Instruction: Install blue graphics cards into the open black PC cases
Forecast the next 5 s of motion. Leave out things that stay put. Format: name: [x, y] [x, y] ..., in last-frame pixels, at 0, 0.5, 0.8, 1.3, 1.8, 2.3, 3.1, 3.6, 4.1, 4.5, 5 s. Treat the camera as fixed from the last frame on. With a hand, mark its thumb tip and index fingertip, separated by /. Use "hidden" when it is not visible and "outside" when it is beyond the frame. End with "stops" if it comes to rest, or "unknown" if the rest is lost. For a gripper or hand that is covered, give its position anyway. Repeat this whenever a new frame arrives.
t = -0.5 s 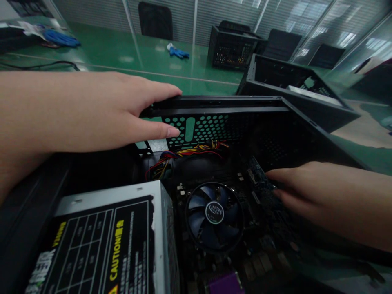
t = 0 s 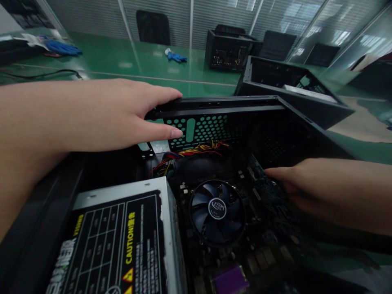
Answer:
open black PC case with fan and power supply: [201, 207] [201, 208] [193, 209] [188, 210] [191, 210] [197, 208] stops
left hand: [183, 133]/[177, 99] [181, 132]/[176, 101] [173, 133]/[172, 100] [170, 131]/[170, 99] [169, 134]/[171, 106] [181, 131]/[177, 101] [171, 132]/[170, 102] [182, 129]/[174, 101] [179, 131]/[170, 101] stops

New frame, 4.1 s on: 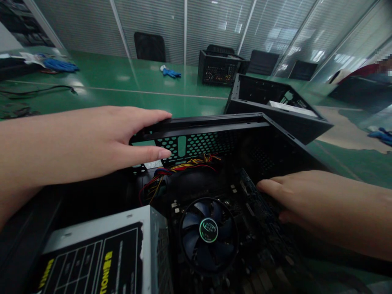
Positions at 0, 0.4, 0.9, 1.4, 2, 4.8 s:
blue graphics card: [262, 211] [262, 210] [260, 210] [258, 209] [258, 207] [254, 207]
right hand: [285, 208]/[262, 206] [287, 208]/[261, 207] [287, 209]/[258, 205] [289, 211]/[259, 208] [281, 210]/[258, 208] [267, 208]/[258, 212]

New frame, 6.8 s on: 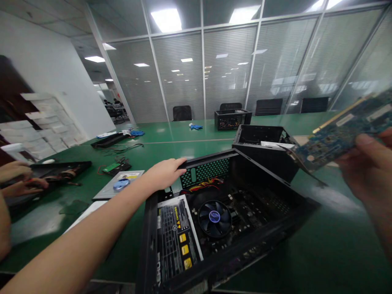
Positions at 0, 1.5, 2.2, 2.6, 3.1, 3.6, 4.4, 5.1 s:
blue graphics card: [343, 132] hidden [253, 198] [247, 207] [237, 208] [224, 191] [222, 188] [222, 184]
open black PC case with fan and power supply: [211, 216] [185, 153] [186, 147] stops
left hand: [186, 169]/[185, 160] [192, 156]/[190, 145] [203, 156]/[203, 146] [223, 193]/[216, 181] [221, 211]/[218, 182] [218, 202]/[212, 184] [213, 197]/[205, 178] [215, 194]/[204, 180]

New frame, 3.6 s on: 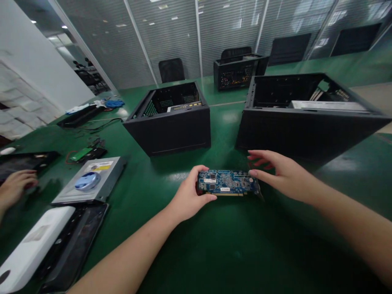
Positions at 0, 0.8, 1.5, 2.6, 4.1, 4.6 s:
blue graphics card: [227, 183] [223, 177] [225, 173] [227, 175] [246, 186] [245, 185]
left hand: [218, 200]/[210, 172] [212, 190]/[200, 163] [214, 189]/[199, 167] [216, 192]/[202, 167] [220, 208]/[218, 177] [221, 209]/[212, 179]
right hand: [249, 172]/[247, 154] [254, 192]/[246, 161] [256, 187]/[252, 154] [258, 190]/[249, 168] [265, 177]/[264, 163] [265, 177]/[264, 163]

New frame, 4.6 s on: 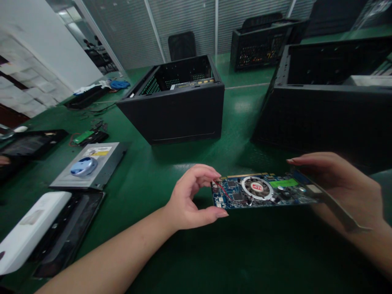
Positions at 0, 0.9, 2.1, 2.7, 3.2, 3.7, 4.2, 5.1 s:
blue graphics card: [263, 190] [261, 192] [261, 192] [259, 194] [258, 195] [259, 192] [257, 178] [244, 168]
left hand: [228, 219]/[221, 180] [225, 220]/[216, 190] [213, 184]/[208, 183] [210, 180]/[202, 183] [208, 182]/[200, 185] [211, 182]/[207, 180] [215, 175]/[210, 175] [210, 167]/[206, 168]
right hand: [290, 181]/[291, 164] [286, 182]/[288, 169] [301, 186]/[301, 185] [302, 191]/[300, 188] unknown

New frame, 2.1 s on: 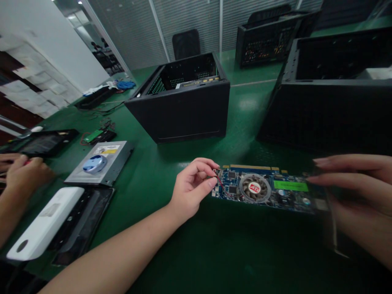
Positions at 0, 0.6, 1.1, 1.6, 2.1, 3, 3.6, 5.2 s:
blue graphics card: [266, 189] [264, 192] [264, 192] [264, 190] [262, 176] [250, 165] [248, 167] [245, 171]
left hand: [218, 181]/[213, 180] [215, 177]/[207, 180] [213, 179]/[206, 182] [216, 179]/[212, 177] [221, 172]/[215, 172] [216, 164]/[210, 166] [217, 167]/[213, 169] [220, 171]/[210, 162]

